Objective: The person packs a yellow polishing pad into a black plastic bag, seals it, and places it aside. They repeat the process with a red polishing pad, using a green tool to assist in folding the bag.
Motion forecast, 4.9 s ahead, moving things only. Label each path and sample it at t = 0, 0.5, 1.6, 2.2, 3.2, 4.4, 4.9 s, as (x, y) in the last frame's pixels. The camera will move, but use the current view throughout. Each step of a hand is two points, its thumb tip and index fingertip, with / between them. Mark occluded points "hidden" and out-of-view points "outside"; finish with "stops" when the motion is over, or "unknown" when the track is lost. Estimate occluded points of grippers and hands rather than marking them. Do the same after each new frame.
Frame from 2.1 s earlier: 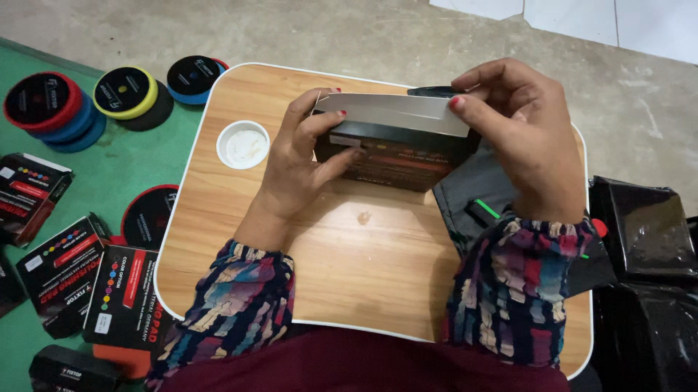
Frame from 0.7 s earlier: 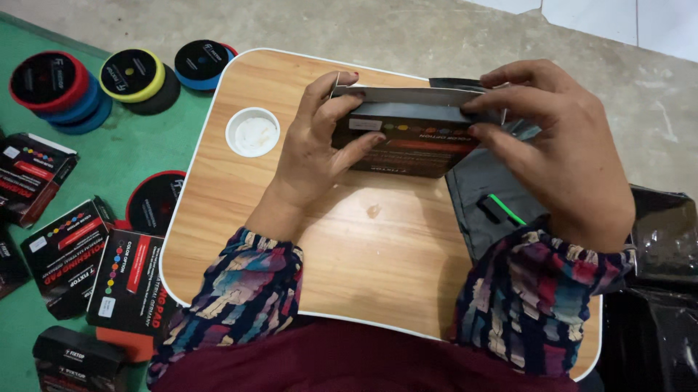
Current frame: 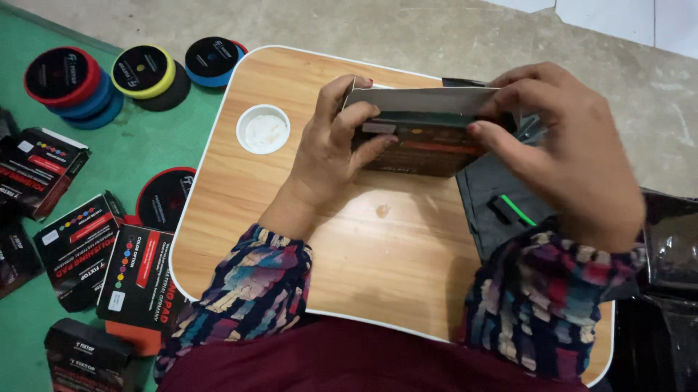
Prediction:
black Fixtop polishing pad box: (421, 135) (416, 137) (417, 152) (419, 149) (420, 156) (419, 160) (411, 162)
left hand: (391, 135)/(372, 109) (395, 146)/(339, 84) (401, 155)/(361, 124) (384, 153)/(343, 120) (385, 157)/(345, 127) (390, 162)/(356, 125) (369, 115)/(363, 88)
right hand: (475, 125)/(487, 117) (457, 87)/(479, 73) (453, 86)/(476, 78) (486, 115)/(505, 80) (501, 143)/(497, 106) (493, 148)/(488, 135) (475, 146)/(474, 140)

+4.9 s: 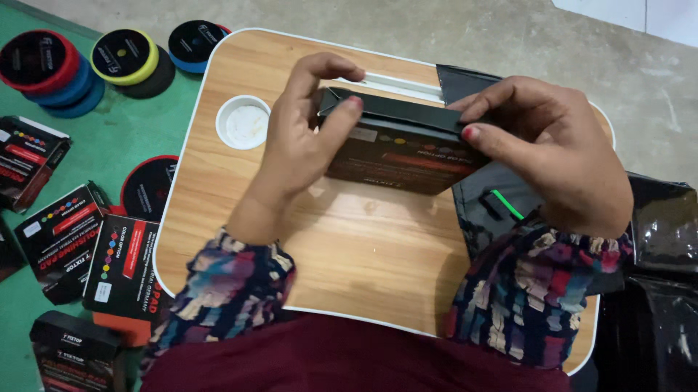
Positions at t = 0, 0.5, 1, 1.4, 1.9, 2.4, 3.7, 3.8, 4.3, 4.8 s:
black Fixtop polishing pad box: (399, 147) (399, 152) (401, 140) (406, 139) (404, 136) (384, 104) (349, 132) stops
left hand: (355, 98)/(348, 70) (354, 129)/(381, 122) (358, 114)/(379, 102) (383, 141)/(375, 104) (384, 148)/(373, 97) (316, 76)/(315, 58) (349, 132)/(334, 95) stops
right hand: (465, 130)/(464, 124) (452, 136)/(440, 129) (458, 117)/(446, 113) (460, 116)/(448, 112) (461, 147)/(453, 110) (447, 101)/(476, 5) (359, 156)/(363, 119) stops

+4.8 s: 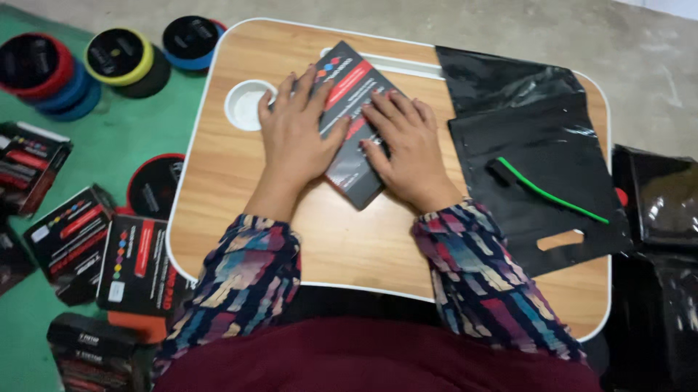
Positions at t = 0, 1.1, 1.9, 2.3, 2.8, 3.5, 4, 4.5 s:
red foam polishing pad with black backing: (159, 187) (159, 187) (161, 186) (165, 180) (125, 177) (184, 134) (392, 97) (410, 105)
green brush with black bristles: (546, 195) (546, 195) (546, 195) (546, 195) (546, 195) (546, 195) (546, 195) (505, 80)
left hand: (347, 116)/(330, 85) (346, 109)/(336, 85) (169, 175)/(144, 162) (167, 182)/(136, 165) (121, 177)/(111, 153) (144, 128)/(157, 94) (358, 86)/(368, 55) (365, 90)/(380, 78)
right hand: (362, 143)/(362, 109) (372, 136)/(366, 106) (161, 196)/(148, 186) (163, 198)/(165, 191) (124, 182)/(102, 148) (229, 114)/(229, 80) (525, 183)/(533, 148) (511, 117)/(513, 99)

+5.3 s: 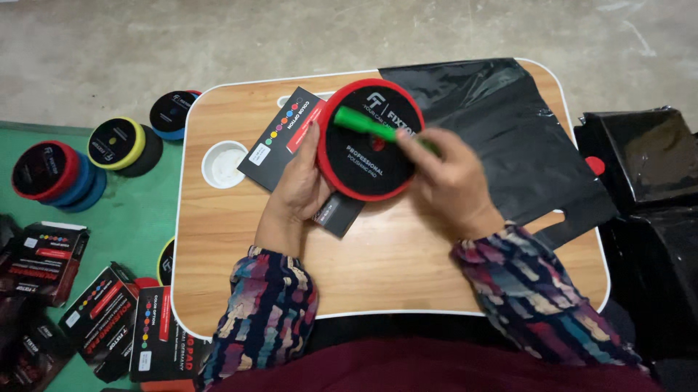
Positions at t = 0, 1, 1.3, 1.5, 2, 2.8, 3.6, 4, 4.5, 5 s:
red foam polishing pad with black backing: (372, 139) (327, 104) (335, 108) (340, 112) (360, 125) (390, 131) (369, 125) (377, 126) (364, 117) (336, 105)
green brush with black bristles: (395, 134) (398, 123) (387, 152) (410, 117) (420, 114) (465, 99) (425, 124) (451, 106) (434, 112) (485, 110)
left hand: (314, 122)/(356, 121) (262, 114)/(304, 93) (270, 116)/(311, 96) (274, 117)/(313, 98) (296, 123)/(336, 110) (413, 197)/(416, 150) (314, 133)/(343, 111) (324, 134)/(344, 108) (311, 131)/(328, 105) (273, 122)/(301, 97)
right hand: (421, 160)/(400, 136) (436, 155)/(417, 133) (423, 174)/(402, 155) (447, 152)/(426, 127) (453, 148)/(434, 124) (430, 152)/(456, 104) (447, 151)/(429, 123) (468, 130)/(459, 105) (456, 139)/(445, 116) (507, 129)/(496, 113)

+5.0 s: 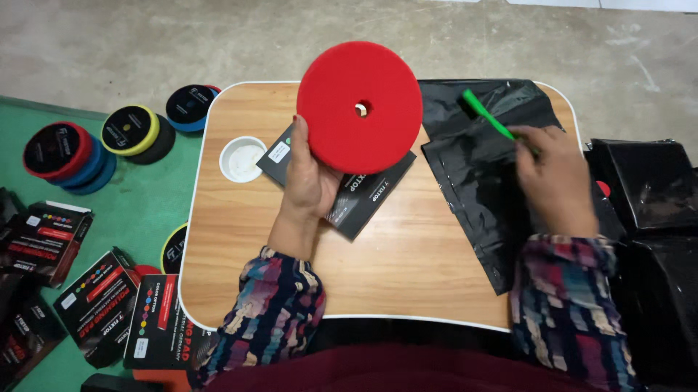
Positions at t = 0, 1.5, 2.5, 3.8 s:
black Fixtop polishing pad box: (347, 183) (330, 131) (382, 164) (391, 162)
red foam polishing pad with black backing: (360, 108) (442, 60) (488, 97) (376, 152)
green brush with black bristles: (499, 126) (565, 178) stops
left hand: (299, 118)/(326, 98) (299, 170)/(307, 126) (319, 114)/(316, 98) (327, 151)/(322, 97)
right hand: (520, 146)/(510, 129) (447, 109)/(449, 76) (525, 141)/(646, 49) (414, 138)/(412, 116)

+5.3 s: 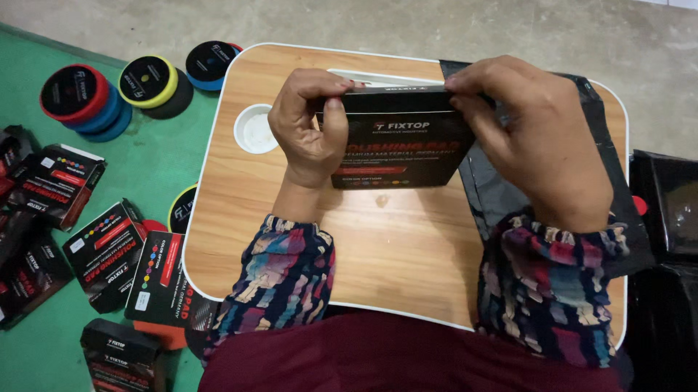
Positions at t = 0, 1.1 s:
left hand: (331, 93)/(340, 91) (338, 74)/(321, 77)
right hand: (460, 96)/(453, 85) (520, 89)/(508, 85)

